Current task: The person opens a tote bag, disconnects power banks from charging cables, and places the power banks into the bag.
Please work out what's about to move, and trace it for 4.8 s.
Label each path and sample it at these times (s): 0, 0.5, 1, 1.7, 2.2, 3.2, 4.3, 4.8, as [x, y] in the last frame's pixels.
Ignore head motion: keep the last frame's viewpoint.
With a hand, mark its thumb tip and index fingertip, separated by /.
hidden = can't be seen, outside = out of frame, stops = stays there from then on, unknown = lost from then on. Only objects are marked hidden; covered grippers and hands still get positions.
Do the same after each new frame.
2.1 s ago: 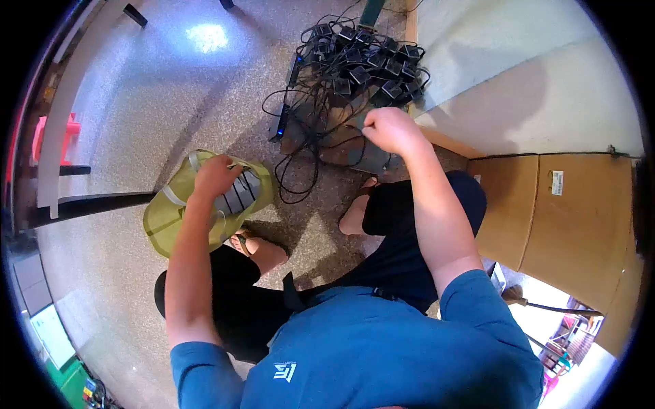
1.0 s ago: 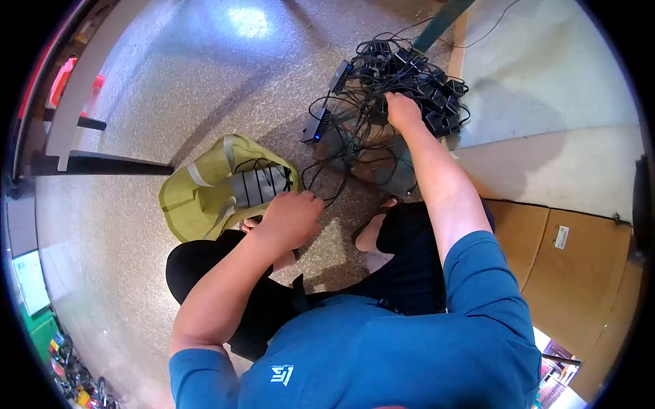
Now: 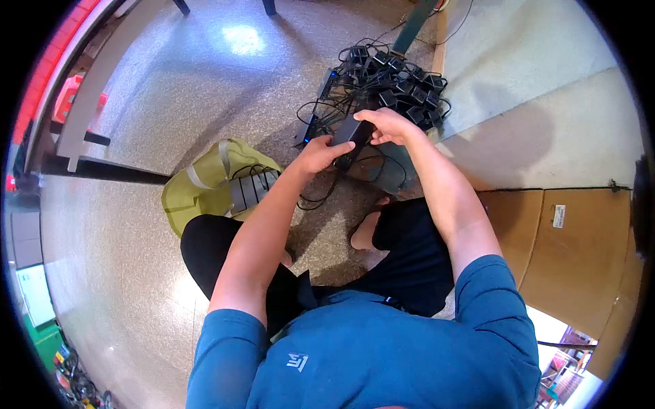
gray and black power bank: [351, 139] [353, 131] [354, 135] [353, 134] [354, 136] [331, 150] [293, 188] [234, 160]
left hand: [352, 144]/[342, 146] [360, 147]/[342, 134] [357, 153]/[335, 129] [357, 154]/[338, 127] [352, 159]/[335, 129] [345, 173]/[309, 145] [289, 193]/[302, 173] [249, 174]/[236, 163]
right hand: [356, 113]/[360, 125] [362, 103]/[361, 110] [370, 101]/[373, 112] [368, 106]/[373, 112] [378, 99]/[381, 107] [330, 136]/[327, 134] [320, 182]/[292, 139] [315, 165]/[299, 131]

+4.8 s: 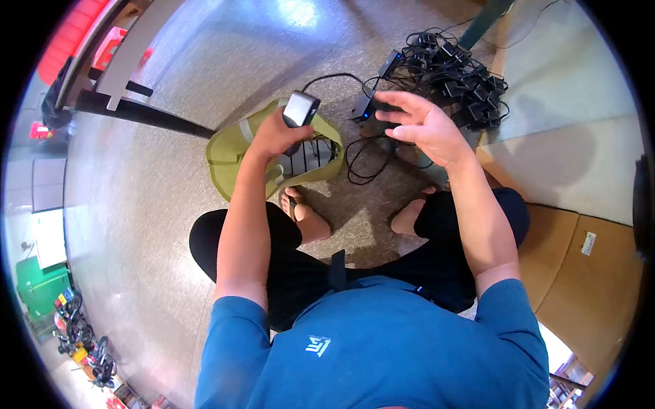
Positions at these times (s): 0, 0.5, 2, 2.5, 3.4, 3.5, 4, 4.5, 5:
gray and black power bank: [298, 118] [272, 162] [272, 161] [273, 160] hidden hidden hidden hidden [270, 159]
gray and black power bank: hidden hidden hidden hidden [472, 113] [472, 113] [464, 112] [450, 107] [442, 102]
left hand: [313, 134]/[298, 122] [275, 173]/[268, 155] [279, 161]/[265, 155] [279, 143]/[276, 141] [366, 142]/[372, 120] [369, 142]/[375, 120] [369, 147]/[375, 125] [369, 144]/[373, 125] [406, 157]/[398, 143]
right hand: [395, 135]/[381, 98] [388, 153]/[383, 130] [385, 151]/[379, 133] [421, 126]/[417, 104] [485, 108]/[485, 100] [486, 104]/[486, 98] [457, 92]/[462, 102] [466, 102]/[468, 103] [458, 101]/[459, 107]

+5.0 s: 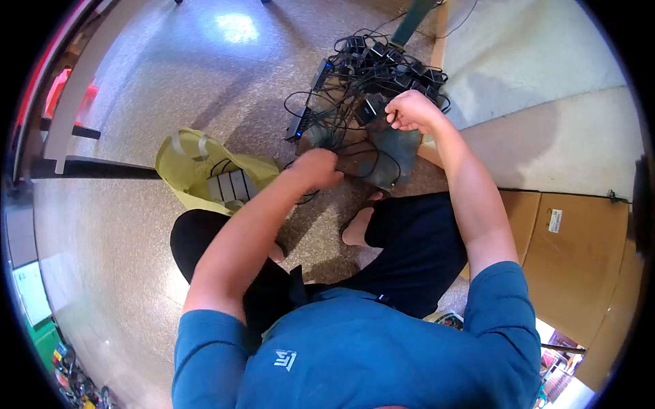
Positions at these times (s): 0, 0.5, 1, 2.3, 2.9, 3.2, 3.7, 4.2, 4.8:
gray and black power bank: [370, 110] [344, 132] [357, 163] [281, 205] [191, 199] [202, 196] [201, 196] [205, 194] [205, 191]
black charging cable: hidden hidden [356, 119] [361, 126] [364, 140] [367, 130] [369, 123] [369, 125] [378, 135]
left hand: [339, 175]/[330, 162] [352, 143]/[334, 118] [370, 164]/[344, 155] [282, 191]/[290, 184] [204, 190]/[195, 184] [208, 186]/[200, 186] [206, 186]/[195, 187] [209, 185]/[199, 184] [208, 159]/[197, 161]
right hand: [387, 108]/[389, 114] [349, 125]/[344, 135] [349, 133]/[359, 137] [355, 125]/[363, 134] [367, 138]/[365, 138] [373, 129]/[369, 129] [366, 122]/[364, 122] [364, 123]/[362, 122] [387, 134]/[383, 133]

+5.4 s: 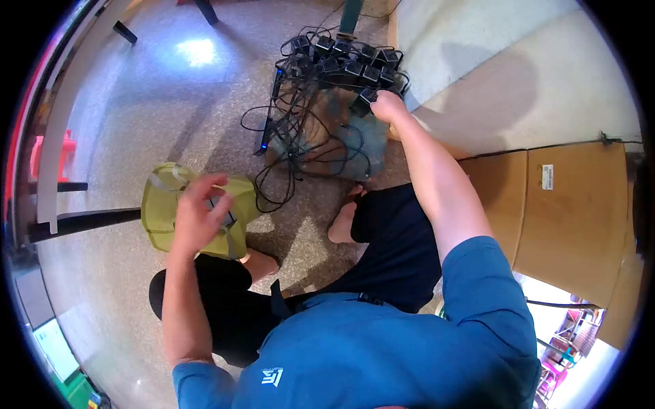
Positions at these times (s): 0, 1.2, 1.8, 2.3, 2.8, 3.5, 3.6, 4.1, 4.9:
gray and black power bank: [365, 101] [355, 135] [356, 165] [341, 155] [333, 209] [188, 205] [182, 212] [176, 220] [179, 226]
black charging cable: hidden hidden [344, 108] [344, 107] [365, 113] [346, 125] stops
left hand: [229, 196]/[223, 177] [288, 193]/[286, 172] [359, 156]/[350, 156] [355, 152]/[331, 156] [341, 197]/[328, 198] [207, 209]/[182, 205] [197, 213]/[174, 213] [183, 221]/[168, 220] [183, 215]/[178, 215]
right hand: [377, 105]/[377, 102] [360, 105]/[358, 115] [348, 113]/[350, 127] [342, 110]/[339, 124] [359, 112]/[360, 118] [341, 127]/[346, 127] [337, 126]/[344, 126] [343, 129]/[350, 129] [339, 132]/[347, 128]

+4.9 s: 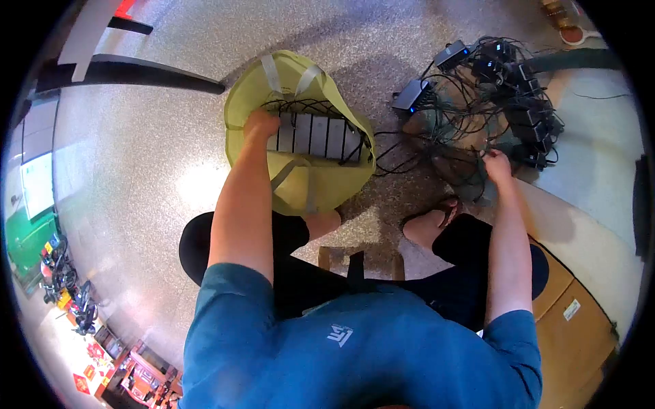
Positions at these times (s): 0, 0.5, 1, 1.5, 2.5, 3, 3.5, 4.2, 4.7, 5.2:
olive green tote bag: [299, 134] [298, 138] [287, 130] [290, 134] [291, 142] stops
gray and black power bank: [260, 128] [252, 144] stops
left hand: [272, 119]/[263, 114] [234, 136]/[218, 133] [200, 155]/[203, 162] [200, 166]/[198, 170] [304, 125]/[304, 131] [325, 122]/[317, 124] [359, 145]/[360, 141] [369, 166]/[367, 157] [362, 165]/[357, 160] [359, 132]/[356, 129]
right hand: [483, 152]/[488, 152] [368, 156]/[395, 136] [381, 147]/[381, 141] [381, 162]/[385, 156] [458, 195]/[458, 171] [457, 194]/[457, 169] [453, 202]/[453, 179] [391, 195]/[393, 160] [376, 161]/[383, 162] [378, 155]/[384, 155]

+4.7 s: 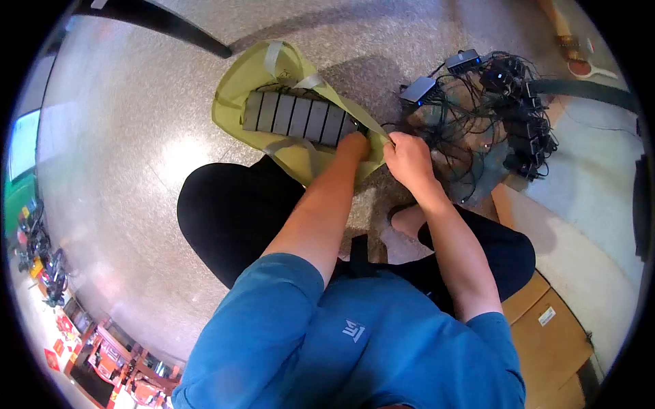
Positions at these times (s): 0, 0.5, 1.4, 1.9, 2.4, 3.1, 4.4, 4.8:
gray and black power bank: [522, 166] [522, 166] [522, 166] [521, 168] [514, 169] [468, 186] [450, 178] [452, 173]
left hand: [362, 148]/[357, 143] [364, 116]/[360, 113] [368, 148]/[364, 137] [366, 155]/[362, 145] [360, 140]/[356, 130] [497, 214]/[479, 178] [482, 212]/[457, 178] [481, 206]/[456, 164]
right hand: [388, 142]/[393, 144] [391, 136]/[396, 137] [498, 191]/[503, 172] [528, 181]/[537, 179] [526, 176]/[545, 168] [516, 188]/[507, 185] [499, 159]/[494, 164] [501, 157]/[495, 160]

